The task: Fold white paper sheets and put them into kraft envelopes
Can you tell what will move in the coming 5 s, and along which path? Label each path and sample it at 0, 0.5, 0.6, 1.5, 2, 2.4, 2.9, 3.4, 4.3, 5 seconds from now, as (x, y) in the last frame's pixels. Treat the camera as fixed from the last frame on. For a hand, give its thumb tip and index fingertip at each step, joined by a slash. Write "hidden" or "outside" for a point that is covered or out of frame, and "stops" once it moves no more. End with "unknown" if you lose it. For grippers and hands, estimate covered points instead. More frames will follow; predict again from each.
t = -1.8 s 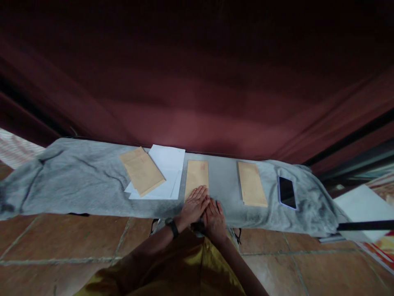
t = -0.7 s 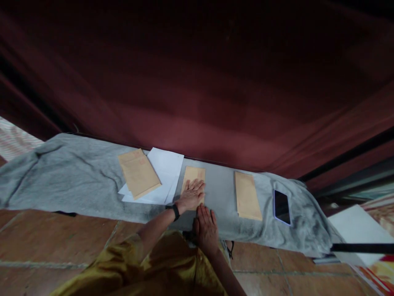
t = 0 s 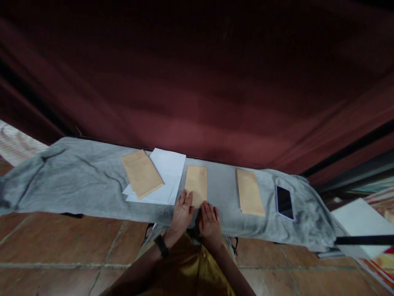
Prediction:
kraft envelope: (196, 186) (198, 182) (202, 181) (205, 189) stops
left hand: (189, 207)/(191, 193) (193, 202)/(194, 192) (199, 202)/(199, 193) (192, 209)/(194, 200) (211, 201)/(214, 193) (214, 186)/(216, 176) (214, 192)/(216, 182) (211, 205)/(215, 195) (200, 230)/(201, 218) (198, 229)/(204, 214)
right hand: (203, 219)/(201, 206) (202, 211)/(201, 202) (204, 207)/(202, 201) (209, 210)/(204, 212) (209, 218)/(205, 208) (210, 218)/(204, 209) (210, 217)/(204, 210) (212, 217)/(206, 215) (199, 216)/(199, 202) (199, 191)/(199, 182)

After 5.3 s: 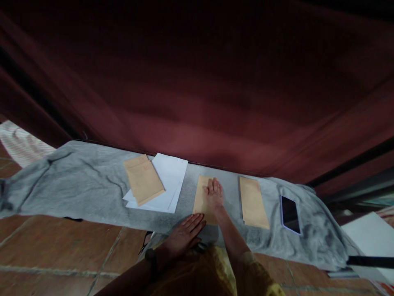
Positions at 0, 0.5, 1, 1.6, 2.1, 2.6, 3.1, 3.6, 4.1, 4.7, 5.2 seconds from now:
kraft envelope: (206, 199) (208, 196) (207, 195) (210, 194) (230, 196) (255, 198) (222, 200) (213, 200) (213, 200) (242, 191) (252, 200)
left hand: (198, 239)/(206, 224) (199, 240)/(204, 224) (197, 227)/(203, 220) (199, 220)/(205, 219) (203, 228)/(210, 225) (197, 230)/(204, 228) (207, 223)/(211, 212) (219, 220)/(223, 211) (220, 213)/(224, 202) (193, 208)/(197, 199) (171, 211)/(172, 200)
right hand: (206, 187)/(210, 180) (203, 217)/(205, 205) (217, 220)/(216, 211) (218, 218)/(215, 223) unknown

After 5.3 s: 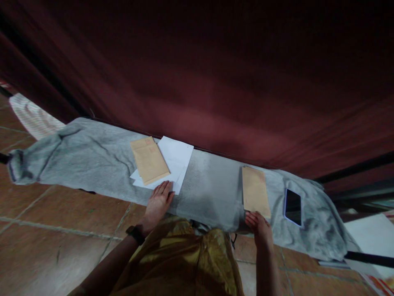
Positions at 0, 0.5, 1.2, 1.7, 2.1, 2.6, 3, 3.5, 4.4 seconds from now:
white paper sheet: (171, 164) (171, 165) (204, 186) (208, 184) stops
left hand: (172, 193)/(172, 184) (172, 189)/(176, 184) (213, 214)/(215, 209) (201, 205)/(203, 192) (208, 202)/(214, 189) (199, 193)/(198, 179) (199, 190)/(198, 177) (208, 184)/(212, 173) (206, 173)/(203, 163)
right hand: (254, 212)/(252, 213) (247, 211)/(243, 211) (221, 200)/(219, 201) (227, 197)/(231, 190) (206, 191)/(203, 182) (217, 194)/(222, 184) (221, 195)/(228, 186) (209, 181)/(209, 172) (229, 176)/(230, 170)

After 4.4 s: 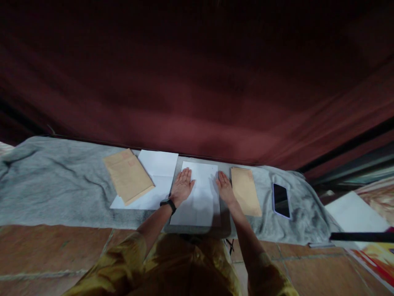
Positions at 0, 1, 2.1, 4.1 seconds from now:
left hand: (193, 181)/(190, 171) (194, 173)/(193, 166) (192, 199)/(192, 187) (183, 184)/(179, 188)
right hand: (218, 180)/(218, 174) (203, 173)/(205, 167) (206, 198)/(210, 187) unknown

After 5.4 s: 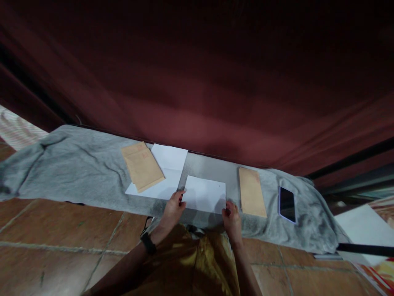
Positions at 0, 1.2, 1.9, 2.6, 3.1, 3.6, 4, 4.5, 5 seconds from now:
left hand: (182, 203)/(185, 193) (196, 192)/(193, 180) (201, 210)/(206, 196) (201, 222)/(197, 198) (199, 211)/(199, 195) (202, 192)/(204, 182) (199, 190)/(197, 178) (195, 194)/(193, 180) (197, 198)/(195, 185)
right hand: (226, 210)/(225, 203) (216, 194)/(222, 185) (200, 207)/(203, 194) (215, 211)/(223, 199) (207, 201)/(209, 189) (207, 192)/(209, 183) (213, 191)/(218, 182) (217, 197)/(223, 188) (209, 202)/(212, 191)

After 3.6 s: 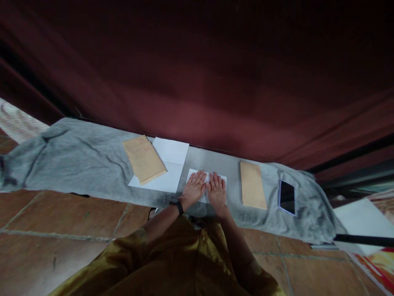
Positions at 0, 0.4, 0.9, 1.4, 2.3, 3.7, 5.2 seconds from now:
left hand: (204, 185)/(206, 175) (200, 183)/(198, 171) (197, 187)/(195, 173) (199, 191)/(196, 178) (192, 185)/(190, 181) unknown
right hand: (209, 185)/(210, 176) (215, 184)/(220, 175) (218, 190)/(224, 181) (210, 194)/(214, 184) (215, 197)/(219, 188) (226, 196)/(227, 189) (215, 186)/(222, 177)

